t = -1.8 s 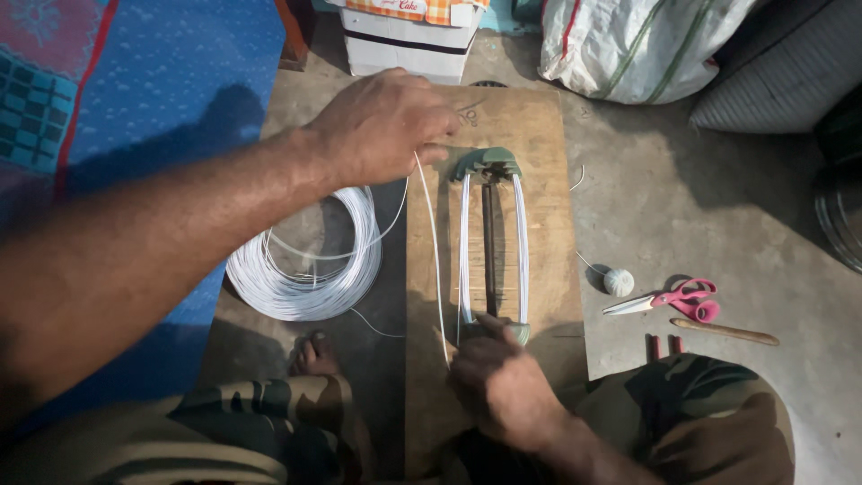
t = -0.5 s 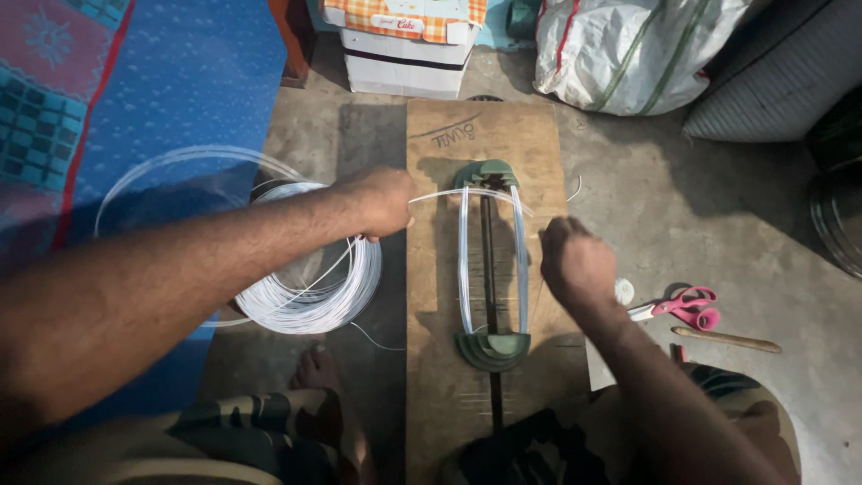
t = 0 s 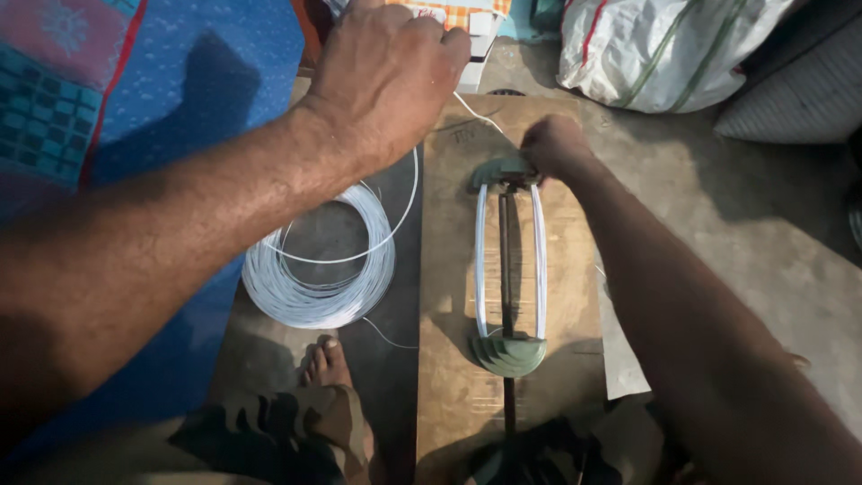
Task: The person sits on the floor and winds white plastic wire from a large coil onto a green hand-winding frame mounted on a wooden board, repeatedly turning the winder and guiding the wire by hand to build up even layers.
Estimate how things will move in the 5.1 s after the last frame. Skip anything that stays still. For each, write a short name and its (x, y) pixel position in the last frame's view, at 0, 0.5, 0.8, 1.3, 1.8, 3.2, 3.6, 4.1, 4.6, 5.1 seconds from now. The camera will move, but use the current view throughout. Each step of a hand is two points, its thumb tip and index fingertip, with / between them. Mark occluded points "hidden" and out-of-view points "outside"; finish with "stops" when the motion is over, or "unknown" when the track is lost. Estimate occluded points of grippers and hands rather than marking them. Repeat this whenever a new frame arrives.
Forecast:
white plastic wire: (474, 115) (423, 200) (426, 267) (524, 173) (405, 285) (488, 123) (405, 259) (487, 267) (490, 175) (455, 154)
left hand: (433, 68)/(435, 59) (433, 101)/(425, 90) (469, 91)/(434, 120) (464, 251)/(432, 246) (451, 217)/(458, 210) (434, 202)/(431, 202) (459, 172)/(460, 163) (476, 172)/(438, 186) (444, 234)/(434, 239) (386, 195)/(392, 187)
right hand: (521, 154)/(518, 156) (474, 306)/(458, 284) (488, 461)/(481, 434) (607, 228)/(610, 241) (499, 138)/(510, 142) (528, 158)/(530, 162) (457, 207)/(456, 196) (560, 426)/(558, 417) (557, 171)/(570, 169) (506, 146)/(509, 139)

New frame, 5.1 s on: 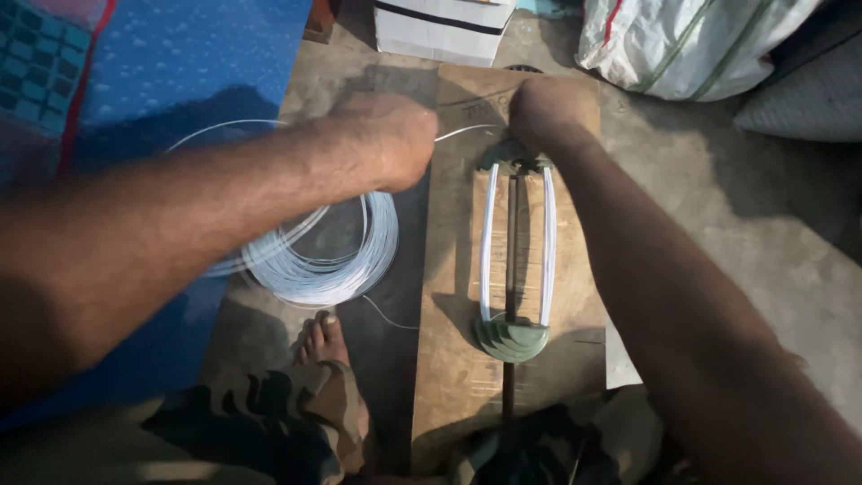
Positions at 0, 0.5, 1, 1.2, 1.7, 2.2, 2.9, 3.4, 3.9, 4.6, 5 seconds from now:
white plastic wire: (465, 129) (444, 227) (540, 167) (514, 161) (424, 220) (442, 249) (528, 117) (485, 170) (502, 127) (439, 186) (449, 273)
left hand: (390, 168)/(397, 160) (429, 112)/(432, 106) (480, 132)/(451, 171) (464, 237)/(435, 238) (452, 118)/(451, 111) (483, 89)/(467, 73) (485, 202)/(462, 201) (475, 208)/(511, 183) (468, 183)/(494, 177) (416, 182)/(438, 168) (483, 131)/(483, 112)
right hand: (518, 124)/(521, 117) (469, 331)/(459, 317) (589, 321)/(586, 324) (610, 204)/(617, 210) (504, 112)/(512, 111) (485, 420)/(462, 396) (591, 165)/(594, 174) (521, 127)/(524, 122) (542, 127)/(549, 135) (465, 229)/(470, 225) (500, 445)/(478, 422)

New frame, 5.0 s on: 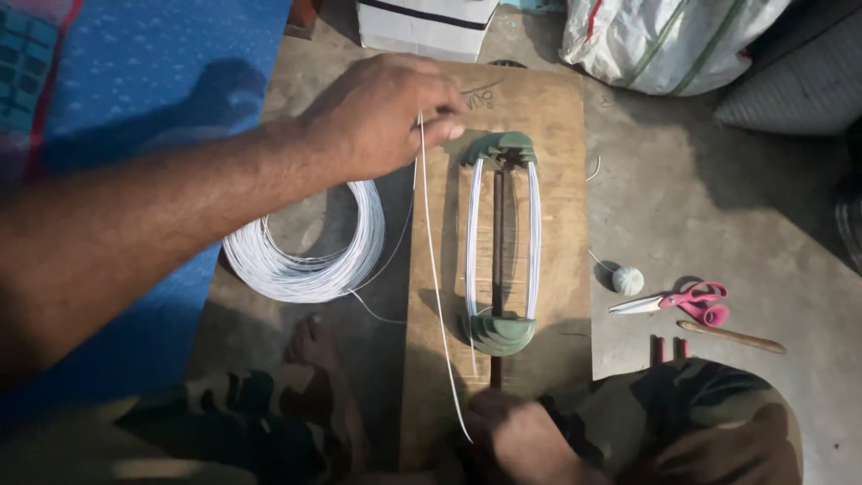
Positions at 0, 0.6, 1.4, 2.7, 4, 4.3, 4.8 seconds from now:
white plastic wire: (434, 269) (518, 138) (420, 190) (463, 126) stops
left hand: (461, 131)/(462, 112) (426, 167)/(423, 177) (384, 188)/(397, 198) (470, 244)/(457, 237) (470, 241)/(471, 246) (476, 239)/(473, 244) (485, 295)/(466, 283)
right hand: (488, 437)/(466, 415) (590, 222)/(597, 236) (451, 212)/(459, 205) (534, 223)/(542, 225) (534, 229)/(541, 235) stops

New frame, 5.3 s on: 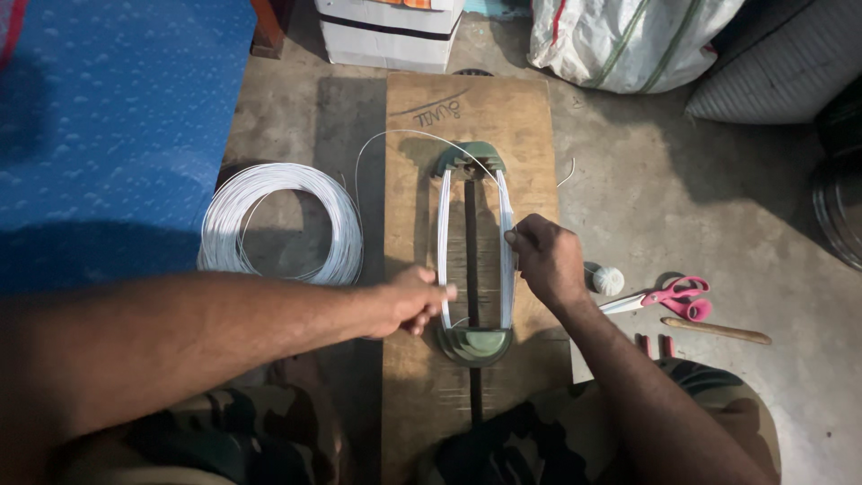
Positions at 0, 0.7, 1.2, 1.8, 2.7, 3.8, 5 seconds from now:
white plastic wire: (434, 137) (433, 137) (430, 136) (434, 137) (469, 166) (443, 89) (478, 190)
left hand: (452, 291)/(444, 298) (455, 233)/(446, 243) (454, 229)/(437, 224) (448, 205)/(451, 217) (409, 150)/(408, 153) (388, 142)/(374, 147) (403, 122)/(364, 129)
right hand: (509, 234)/(516, 240) (509, 234)/(515, 243) (508, 234)/(515, 241) (508, 235)/(514, 239) (515, 237)/(515, 244) (499, 136)/(502, 140) (553, 333)/(562, 337)

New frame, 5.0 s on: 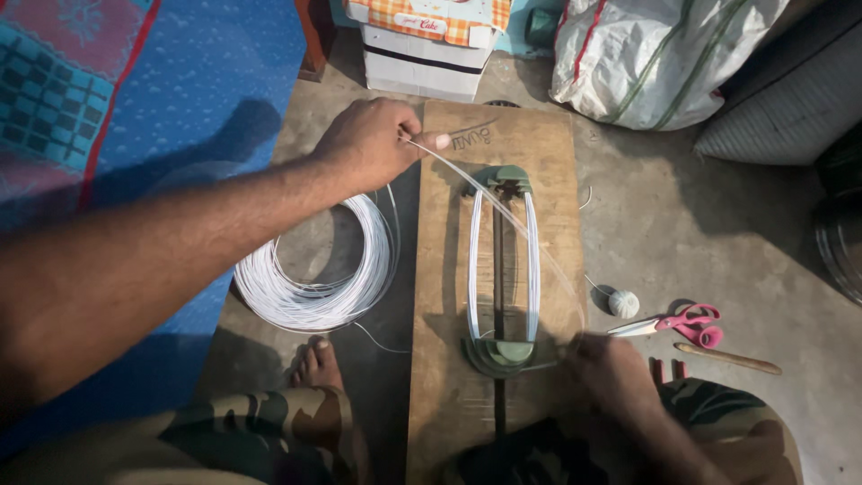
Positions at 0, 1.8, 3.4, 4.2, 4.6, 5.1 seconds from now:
white plastic wire: (505, 212) (389, 318) (380, 150) (516, 250) (454, 190) (414, 208)
left hand: (444, 144)/(405, 149) (370, 250)/(381, 243) (357, 25)/(359, 31) (451, 252)/(426, 251) (384, 314)/(359, 269) (448, 186)/(434, 174)
right hand: (570, 356)/(577, 360) (548, 398)/(545, 383) (448, 312)/(434, 293) (567, 341)/(568, 344) (553, 187)/(560, 190) (471, 189)/(479, 171)

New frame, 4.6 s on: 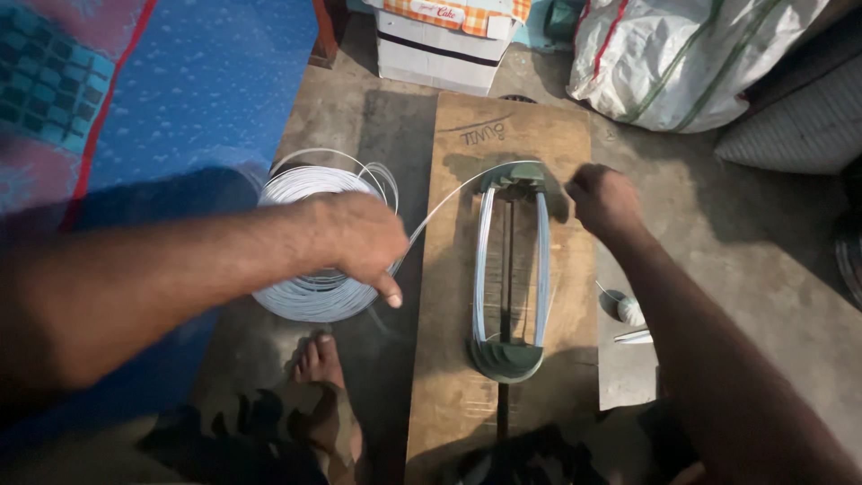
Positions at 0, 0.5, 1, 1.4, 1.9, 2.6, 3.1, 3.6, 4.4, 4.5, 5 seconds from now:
white plastic wire: (465, 185) (423, 202) (441, 299) (504, 250) (481, 170) (400, 250) (508, 251) (478, 163) (377, 242) (373, 268) (457, 328)
left hand: (388, 308)/(365, 261) (459, 181)/(445, 168) (481, 181)/(464, 168) (433, 297)/(409, 291) (401, 208)/(401, 208) (443, 133)/(437, 127) (443, 285)/(408, 284) (359, 257)/(370, 243) (296, 249)/(313, 225) (279, 276)/(295, 250) (469, 242)/(466, 223)
right hand: (567, 186)/(573, 189) (482, 184)/(491, 165) (482, 437)/(457, 409) (574, 311)/(577, 314) (537, 165)/(535, 172) (464, 382)/(467, 379) (564, 346)/(566, 349) (563, 183)/(576, 183) (459, 223)/(461, 218) (454, 255)/(452, 258) (486, 441)/(479, 412)

